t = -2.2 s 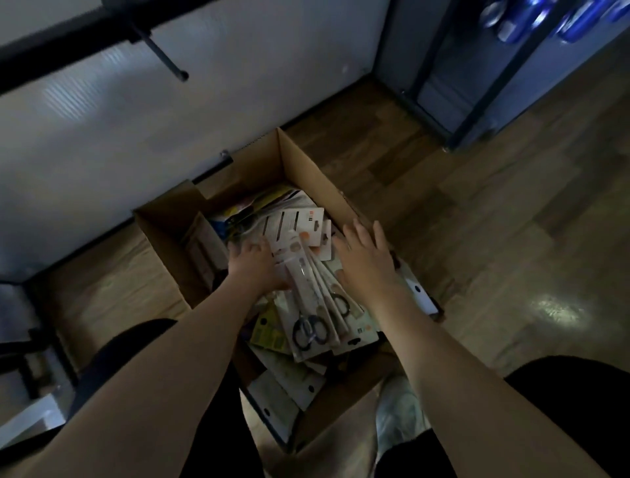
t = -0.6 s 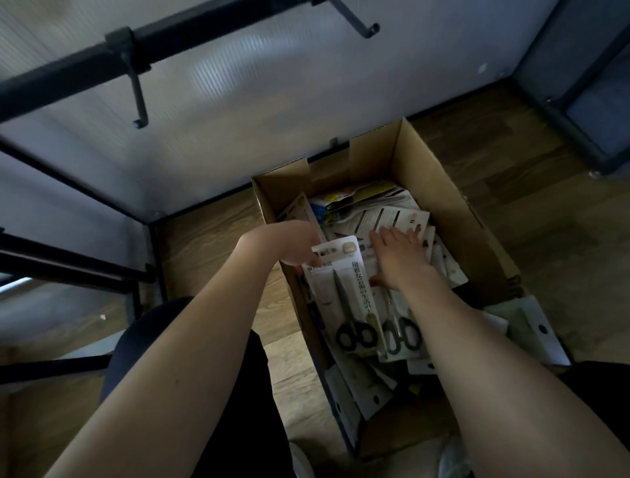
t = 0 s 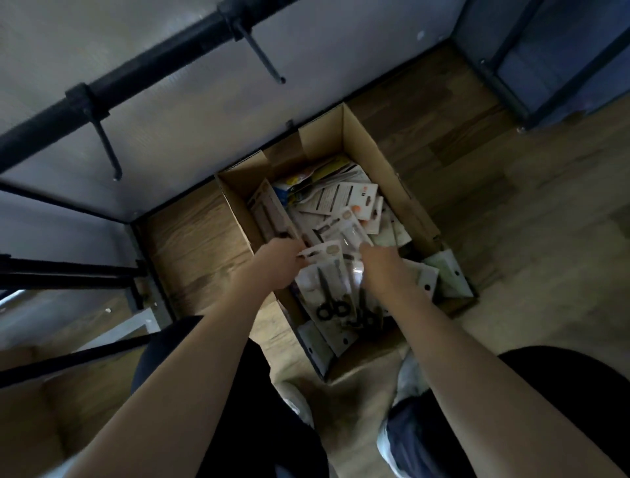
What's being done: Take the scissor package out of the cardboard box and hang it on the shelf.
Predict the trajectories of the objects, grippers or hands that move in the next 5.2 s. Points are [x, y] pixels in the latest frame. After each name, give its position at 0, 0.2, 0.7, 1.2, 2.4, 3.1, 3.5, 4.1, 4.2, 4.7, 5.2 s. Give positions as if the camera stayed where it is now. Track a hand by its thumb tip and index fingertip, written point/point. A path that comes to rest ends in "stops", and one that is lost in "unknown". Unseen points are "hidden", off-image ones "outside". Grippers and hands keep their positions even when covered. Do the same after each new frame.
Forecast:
white scissors pack with gold label: [325, 284] [330, 291] [305, 159] hidden hidden hidden hidden hidden hidden hidden hidden
white scissors pack with blade cap: [362, 291] [371, 293] [501, 274] hidden hidden hidden hidden hidden hidden hidden hidden
left hand: [309, 257]/[301, 257] [309, 272]/[302, 280] [190, 65]/[199, 130] unknown
right hand: [366, 260]/[362, 250] [399, 269]/[383, 262] [610, 231]/[537, 184] unknown

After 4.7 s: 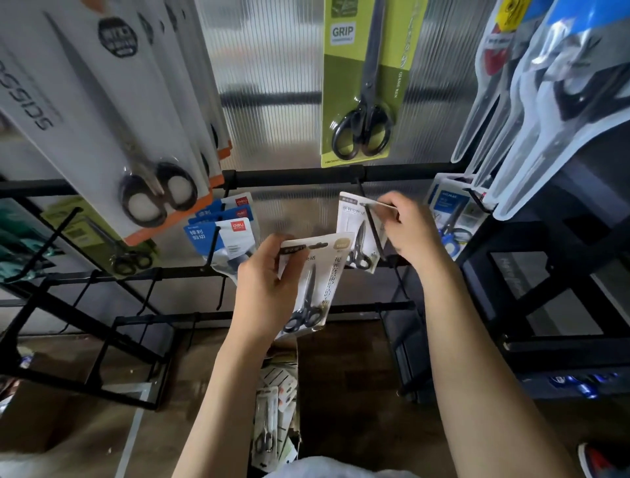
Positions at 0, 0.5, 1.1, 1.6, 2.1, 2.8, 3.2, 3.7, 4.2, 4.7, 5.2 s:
white scissors pack with gold label: [311, 284] [315, 281] [332, 304] [370, 295] [362, 296] [353, 228] stops
white scissors pack with blade cap: [361, 232] [348, 208] [368, 209] stops
left hand: [303, 250]/[303, 246] [307, 242]/[310, 239] [338, 258]/[340, 258] [373, 249]/[375, 253] [365, 246]/[366, 249] [350, 188]/[337, 195] [333, 223]/[325, 221] [261, 355]/[259, 346] [217, 428]/[212, 415] [257, 408]/[253, 396] [273, 410]/[264, 382]
right hand: [377, 203]/[374, 204] [368, 180]/[370, 185] [391, 242]/[404, 220] [398, 272]/[397, 258] [398, 279]/[401, 266] [392, 277]/[400, 257] [380, 292]/[389, 269] [285, 355]/[294, 328] [259, 427]/[261, 397] [283, 383]/[273, 364] [287, 383]/[277, 366]

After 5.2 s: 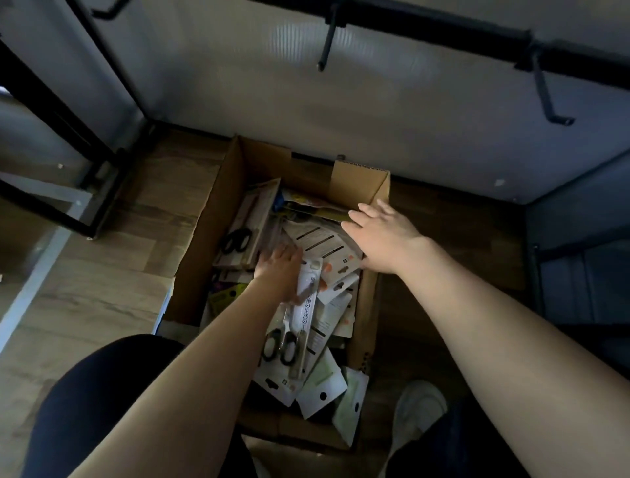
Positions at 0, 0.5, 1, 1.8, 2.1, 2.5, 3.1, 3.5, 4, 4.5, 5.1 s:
white pack of black scissors, gold label: [292, 317] [277, 323] [236, 281] [258, 293] [280, 291] [192, 304] hidden hidden hidden hidden hidden
white and orange scissors pack: [325, 251] [325, 251] [316, 241] [323, 255] [329, 277] [343, 271] hidden hidden hidden hidden hidden
left hand: [308, 296]/[299, 243] [301, 283]/[290, 247] [237, 239]/[242, 221] [259, 241]/[270, 232] [272, 280]/[273, 273] [125, 264]/[154, 264] unknown
right hand: [358, 253]/[340, 216] [332, 251]/[314, 220] [310, 274]/[311, 257] [327, 271]/[328, 242] [361, 266]/[351, 257] [436, 248]/[406, 228] unknown

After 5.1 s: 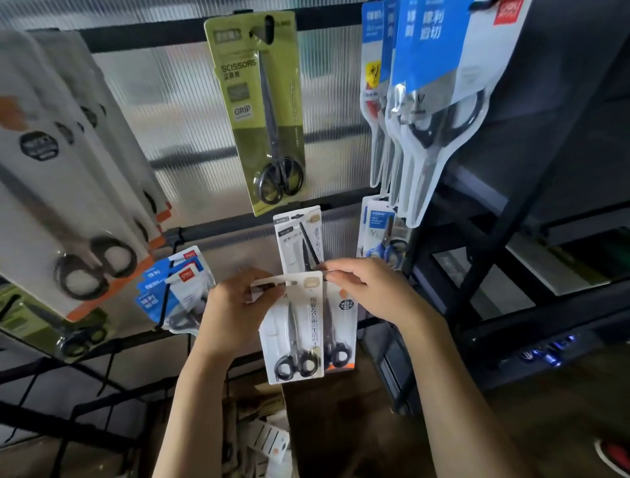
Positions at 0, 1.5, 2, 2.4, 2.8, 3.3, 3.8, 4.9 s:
white pack of black scissors, gold label: [293, 328] [251, 321] [255, 311] [292, 323] [323, 316] [322, 322] [311, 277] [315, 270]
white and orange scissors pack: [341, 320] [312, 274] [305, 259] stops
left hand: [278, 290]/[280, 283] [236, 292]/[234, 288] [240, 280]/[239, 276] [283, 284]/[288, 284] [319, 286]/[322, 280] [318, 288]/[316, 284] [294, 256]/[294, 249] outside/[200, 475]
right hand: [330, 274]/[316, 263] [313, 235]/[313, 237] [312, 229]/[312, 221] [344, 247]/[343, 223] [353, 263]/[349, 238] [349, 270]/[343, 245] [343, 267]/[340, 246] [257, 459]/[259, 437]

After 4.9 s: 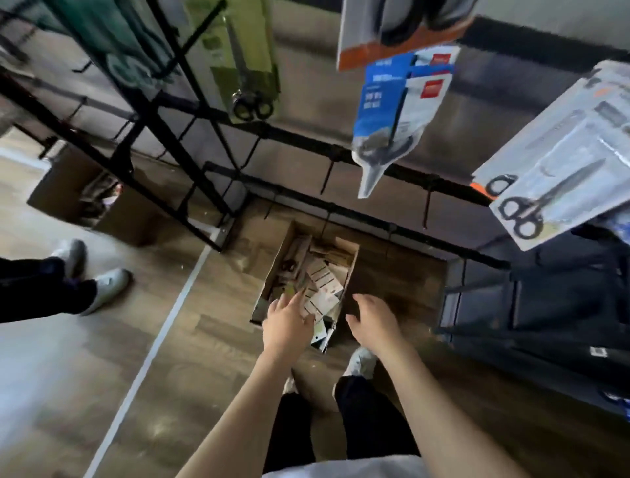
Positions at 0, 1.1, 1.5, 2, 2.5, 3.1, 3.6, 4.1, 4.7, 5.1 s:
white and orange scissors pack: [320, 301] [320, 301] [310, 309] [303, 309] [288, 310] [282, 321] [277, 239] [251, 195] [227, 289] [310, 300]
white and orange scissors pack: [323, 277] [323, 277] [322, 277] [324, 272] [321, 279] [329, 289] [363, 259] [382, 229] [354, 266] [429, 293]
left hand: [312, 309]/[297, 286] [304, 325]/[296, 304] [296, 323]/[291, 304] [283, 312]/[282, 310] [282, 313]/[283, 304] [262, 306]/[266, 291] [260, 245]/[255, 213] [218, 179]/[224, 184] [213, 200]/[220, 214] [330, 216]/[327, 231]
right hand: [349, 309]/[354, 292] [328, 295]/[324, 278] [330, 299]/[323, 286] [332, 297]/[323, 278] [334, 280]/[333, 276] [351, 288]/[353, 290] [393, 255]/[393, 261] [428, 204]/[426, 217] [377, 238]/[385, 258] [496, 259]/[493, 283]

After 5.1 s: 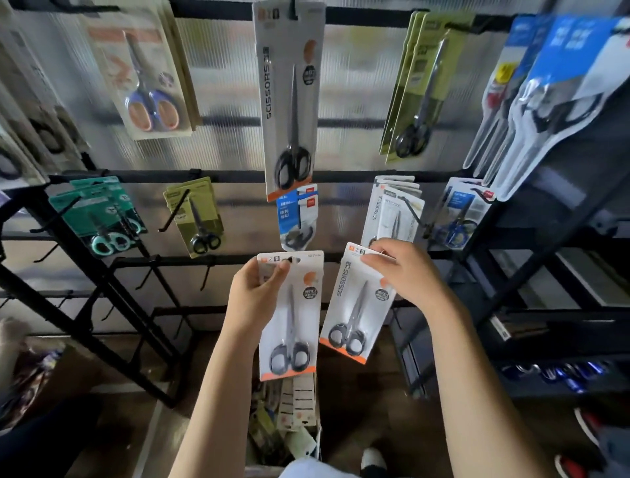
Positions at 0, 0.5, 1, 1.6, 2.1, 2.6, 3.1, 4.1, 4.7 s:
white pack of black scissors, gold label: [398, 219] [398, 219] [398, 219] [398, 219] [391, 202] [394, 196] [402, 196] stops
white and orange scissors pack: [290, 314] [352, 290] [369, 274] [371, 271] [389, 261] [400, 261] [403, 269] [392, 247] [410, 241]
white and orange scissors pack: [358, 303] [414, 268] [418, 264] [419, 249] [406, 225] [394, 213] stops
left hand: [286, 259]/[288, 265] [362, 235]/[354, 252] [382, 224]/[381, 231] [385, 225]/[388, 227] [406, 223]/[407, 226] [417, 219]/[423, 216] [418, 226]/[424, 224] [398, 221]/[389, 220] [309, 329]/[298, 321]
right hand: [365, 255]/[370, 266] [425, 226]/[425, 234] [420, 221]/[412, 211] [422, 222]/[411, 211] [417, 206]/[410, 201] [413, 192]/[408, 193] [419, 199]/[416, 193] [433, 242]/[433, 231] [354, 338]/[352, 327]

